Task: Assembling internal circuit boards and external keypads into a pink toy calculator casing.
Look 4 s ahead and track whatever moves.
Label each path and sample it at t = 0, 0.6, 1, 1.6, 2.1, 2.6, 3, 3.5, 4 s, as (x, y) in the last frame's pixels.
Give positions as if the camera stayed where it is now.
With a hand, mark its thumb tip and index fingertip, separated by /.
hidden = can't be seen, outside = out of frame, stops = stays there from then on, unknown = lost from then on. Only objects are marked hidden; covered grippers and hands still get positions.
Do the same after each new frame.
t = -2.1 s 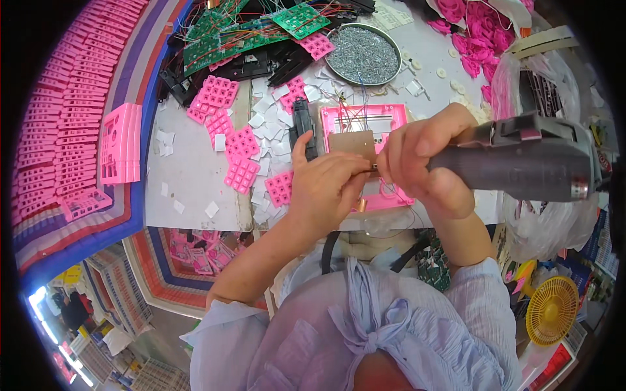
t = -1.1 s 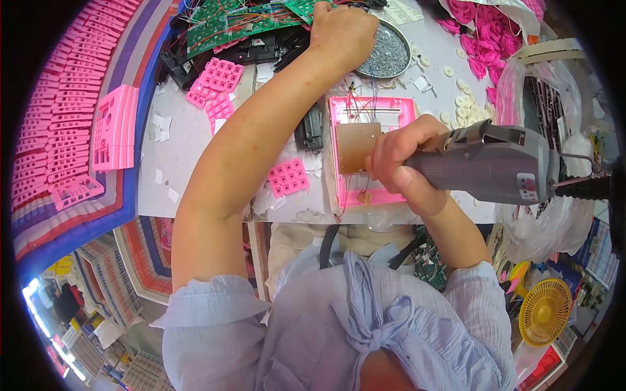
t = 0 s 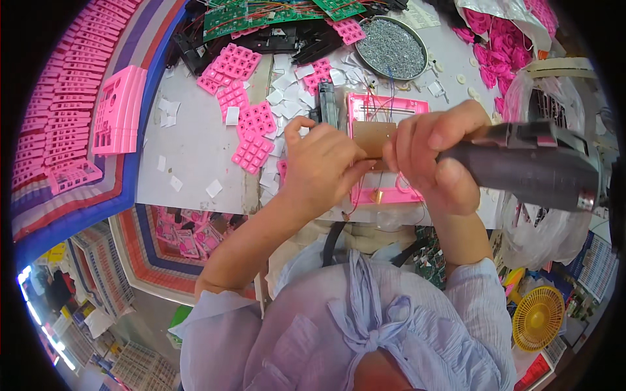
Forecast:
grey electric screwdriver: (514, 166) (465, 120) (511, 141) (520, 156) (466, 111) (501, 34) stops
left hand: (363, 166)/(358, 155) (360, 182)/(355, 165) (362, 150)/(359, 141) (362, 165)/(356, 151) (370, 193)/(366, 172) (322, 185)/(331, 168) (361, 175)/(365, 169) (368, 173)/(372, 168) (367, 178)/(366, 170)
right hand: (448, 175)/(439, 133) (371, 120)/(383, 108) (426, 135)/(423, 101) (448, 153)/(441, 116) (365, 116)/(381, 107) (391, 187)/(382, 170) (386, 171)/(390, 166) (387, 171)/(390, 167) (388, 166)/(392, 166)

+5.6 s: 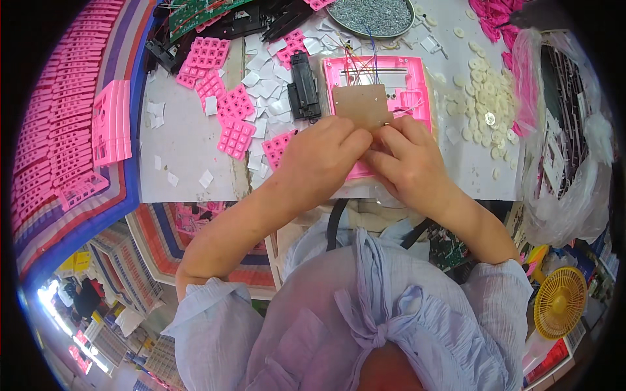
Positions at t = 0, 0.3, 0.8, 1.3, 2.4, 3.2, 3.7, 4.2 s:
left hand: (355, 148)/(360, 135) (322, 122)/(311, 78) (320, 154)/(339, 137) (366, 159)/(374, 152) (401, 172)/(416, 151) (386, 190)/(411, 172) (384, 188)/(415, 171) (369, 62)/(365, 51)
right hand: (375, 167)/(370, 153) (381, 175)/(367, 157) (375, 185)/(361, 157) (399, 167)/(394, 141) (425, 178)/(425, 169) (435, 182)/(422, 161) (440, 91)/(415, 56) (434, 210)/(433, 182)

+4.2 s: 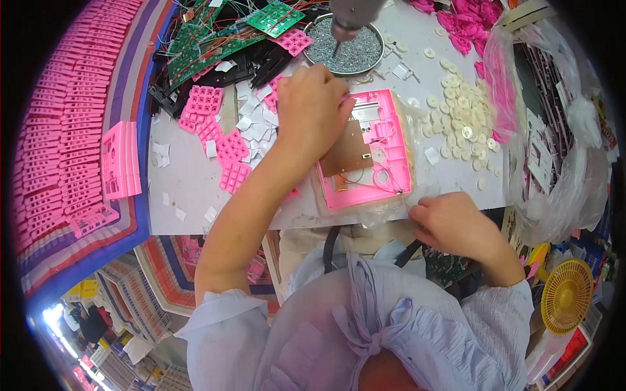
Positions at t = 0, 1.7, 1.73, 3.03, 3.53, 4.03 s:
left hand: (346, 99)/(342, 89) (318, 101)/(308, 93) (318, 102)/(308, 95) (365, 132)/(362, 128) (355, 118)/(350, 112) (357, 117)/(353, 111)
right hand: (420, 228)/(417, 202) (358, 103)/(359, 95) (359, 104)/(361, 97) (378, 148)/(382, 142) (373, 126)/(376, 120) (391, 147)/(379, 138)

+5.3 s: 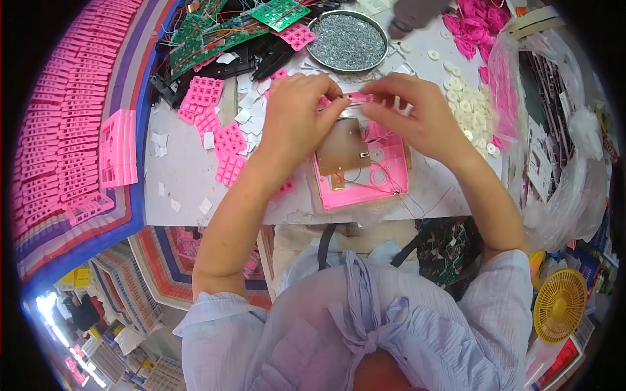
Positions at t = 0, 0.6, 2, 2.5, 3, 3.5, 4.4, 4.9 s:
grey electric screwdriver: (419, 12) (419, 12) (419, 12) (419, 12) (419, 12) (419, 12) (528, 42) (558, 60)
black plastic roller mechanism: hidden hidden (354, 142) (347, 145) (346, 142) (349, 146) (338, 152) (347, 142)
left hand: (345, 106)/(333, 100) (341, 119)/(339, 114) (319, 133)/(319, 125) (322, 132)/(322, 125) (323, 133)/(323, 124) (327, 137)/(324, 131) (335, 135)/(327, 129) (350, 46)/(345, 42)
right hand: (369, 105)/(371, 100) (363, 110)/(343, 106) (393, 156)/(369, 120) (383, 158)/(355, 126) (379, 156)/(357, 120) (380, 158)/(352, 131) (365, 162)/(345, 139) unknown

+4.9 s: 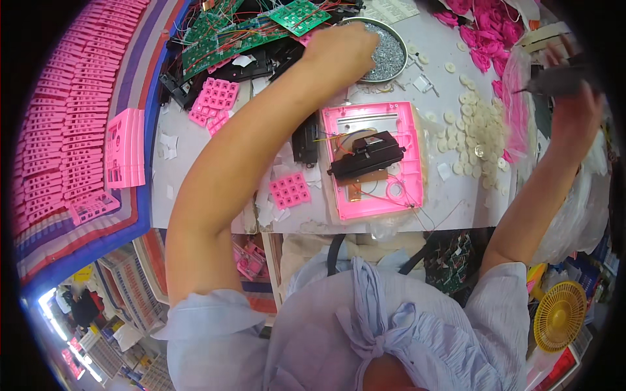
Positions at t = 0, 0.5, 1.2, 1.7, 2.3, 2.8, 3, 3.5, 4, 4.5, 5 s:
grey electric screwdriver: (569, 78) (529, 70) (544, 196) (510, 154) (494, 150) (507, 17) (507, 17) (513, 25) (521, 33) (559, 98) (539, 85)
black plastic roller mechanism: (367, 156) (367, 156) (367, 156) (361, 162) (360, 165) (373, 136) (374, 122) (364, 117) (364, 118) (364, 118) (376, 116)
left hand: (370, 56)/(364, 51) (391, 74)/(372, 75) (375, 190)/(372, 176) (360, 181)/(348, 153) (361, 179)/(350, 154) (363, 163)/(336, 116) (361, 167)/(335, 117) (363, 165)/(353, 121) (364, 59)/(360, 61) (396, 135)/(392, 132) (399, 122)/(387, 103)

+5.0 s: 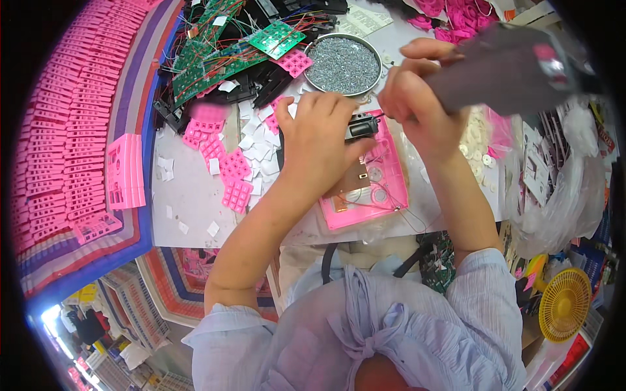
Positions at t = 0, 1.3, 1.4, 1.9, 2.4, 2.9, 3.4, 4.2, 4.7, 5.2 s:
grey electric screwdriver: (499, 73) hidden hidden (493, 9) (493, 9) (493, 9) (493, 9) (493, 9) (493, 9) hidden
magenta round knob: hidden (456, 63) (462, 67) (380, 168) (375, 171) (363, 175) (363, 175) hidden hidden hidden
empty pink casing panel: (116, 172) (116, 172) (116, 172) (116, 172) (117, 173) (76, 193) (296, 128) (322, 160) (345, 154) (336, 157)
Hello Kitty printed faceplate: hidden hidden hidden hidden hidden hidden (533, 125) (319, 184) (297, 177) (308, 180)
left hand: (374, 132)/(360, 115) (238, 274)/(229, 242) (256, 266)/(250, 236) (365, 221)/(370, 186) (138, 162)/(111, 140) (91, 212)/(93, 168) (263, 158)/(238, 115) (290, 191)/(289, 159) (311, 203)/(232, 145) (314, 204)/(248, 144)
right hand: (398, 79)/(398, 47) (457, 56)/(456, 53) (459, 61)/(459, 59) (381, 163)/(384, 158) (382, 165)/(383, 157) (523, 158)/(526, 134) (552, 153)/(547, 137) (396, 194)/(401, 116) (357, 190)/(350, 150) (338, 219)/(342, 153)

